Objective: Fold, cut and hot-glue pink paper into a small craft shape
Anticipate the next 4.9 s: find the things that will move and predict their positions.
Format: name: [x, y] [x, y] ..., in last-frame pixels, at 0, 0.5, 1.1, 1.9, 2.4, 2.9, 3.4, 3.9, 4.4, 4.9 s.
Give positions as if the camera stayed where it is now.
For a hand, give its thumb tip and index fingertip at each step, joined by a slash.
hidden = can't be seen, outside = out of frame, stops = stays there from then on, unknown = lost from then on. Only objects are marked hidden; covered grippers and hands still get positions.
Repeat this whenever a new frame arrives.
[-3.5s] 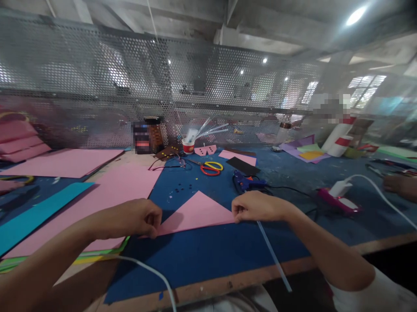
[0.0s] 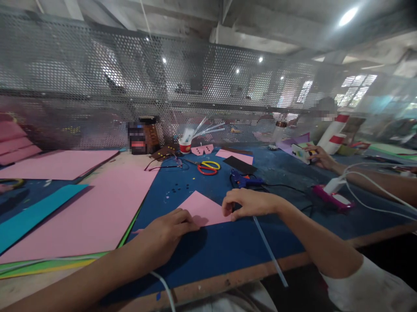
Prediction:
left hand: [183, 227]/[203, 230] [182, 227]/[202, 232] [182, 227]/[202, 232] [180, 227]/[201, 231] [171, 225]/[192, 234] unknown
right hand: [232, 220]/[227, 217] [242, 218]/[227, 217] [242, 217]/[221, 217] [217, 229]/[204, 227] [217, 228]/[204, 228] stops

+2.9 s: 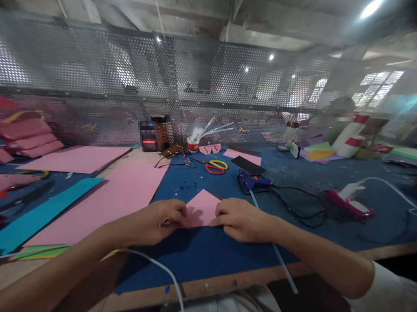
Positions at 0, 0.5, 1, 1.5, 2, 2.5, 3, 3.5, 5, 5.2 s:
pink paper triangle: [203, 210] [203, 210] [202, 211] [202, 211] [201, 212] [201, 211] [204, 205] [206, 198] [206, 203] [207, 202]
right hand: [225, 226]/[211, 227] [225, 225]/[211, 227] [225, 225]/[212, 227] [226, 225]/[212, 226] [226, 224]/[212, 226] [224, 225]/[211, 226] [221, 220]/[211, 219] [222, 211]/[215, 210] [217, 218]/[215, 211] [217, 219]/[215, 211]

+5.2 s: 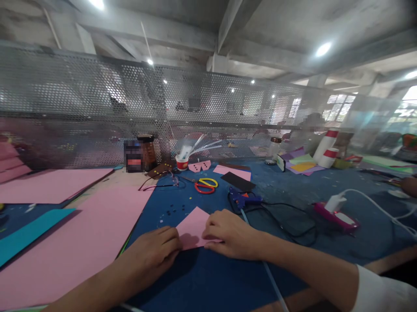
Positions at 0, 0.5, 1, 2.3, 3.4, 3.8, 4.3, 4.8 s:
black paper strip: [238, 181] [238, 181] [238, 181] [236, 181] [230, 173] stops
right hand: [207, 249]/[205, 239] [248, 196]/[247, 195] [250, 203]/[246, 197] [245, 179]/[240, 180] [224, 187]/[223, 187] [206, 247]/[206, 243] [206, 248]/[207, 244] [210, 248]/[210, 246]

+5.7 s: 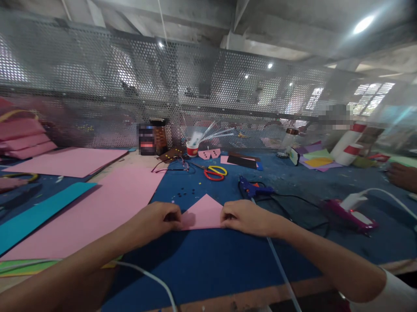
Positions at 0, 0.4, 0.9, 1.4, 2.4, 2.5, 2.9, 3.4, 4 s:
left hand: [182, 224]/[179, 226] [179, 225]/[173, 227] [178, 225]/[172, 228] [174, 225]/[168, 227] [169, 226]/[169, 225] [168, 225]/[173, 224] [177, 224]/[178, 230] [183, 227]/[187, 232] [183, 228]/[192, 231]
right hand: [224, 225]/[223, 225] [230, 225]/[229, 224] [234, 224]/[234, 224] [235, 226]/[235, 223] [234, 226]/[237, 222] [234, 225]/[236, 222] [237, 223]/[231, 224] [230, 225]/[232, 226] [230, 227]/[231, 227]

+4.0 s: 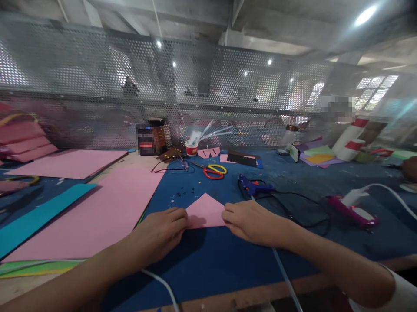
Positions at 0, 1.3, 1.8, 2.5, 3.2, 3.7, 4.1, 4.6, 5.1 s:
pink paper triangle: [205, 212] [206, 212] [205, 211] [205, 213] [207, 213] [207, 213] [208, 207] [206, 202] [206, 201]
left hand: [182, 227]/[191, 230] [188, 232]/[197, 231] [189, 235]/[199, 233] [189, 238]/[196, 237] [185, 235]/[200, 235] [182, 229]/[193, 233] [183, 220]/[195, 222] [181, 215]/[196, 214] [171, 216]/[192, 214]
right hand: [229, 225]/[230, 225] [226, 227]/[226, 227] [220, 235]/[214, 229] [223, 236]/[217, 232] [242, 227]/[240, 231] [242, 225]/[242, 229] [239, 218]/[238, 220] [235, 213]/[236, 213] [256, 217]/[240, 217]

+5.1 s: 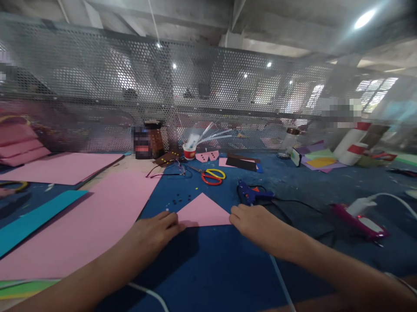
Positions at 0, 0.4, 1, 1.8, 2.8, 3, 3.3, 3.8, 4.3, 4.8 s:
left hand: [165, 228]/[188, 226] [167, 226]/[169, 233] [173, 225]/[173, 229] [172, 226]/[173, 231] [171, 222]/[170, 226] [171, 222]/[168, 226] [170, 224]/[166, 226] [169, 222]/[172, 224] [174, 228]/[183, 232] [179, 228]/[192, 228]
right hand: [256, 230]/[239, 230] [243, 225]/[236, 226] [237, 225]/[235, 226] [235, 223]/[236, 225] [235, 221]/[234, 223] [234, 221]/[234, 222] [235, 221]/[233, 222] [234, 221]/[233, 222] [234, 222]/[232, 223] [227, 227]/[223, 227]

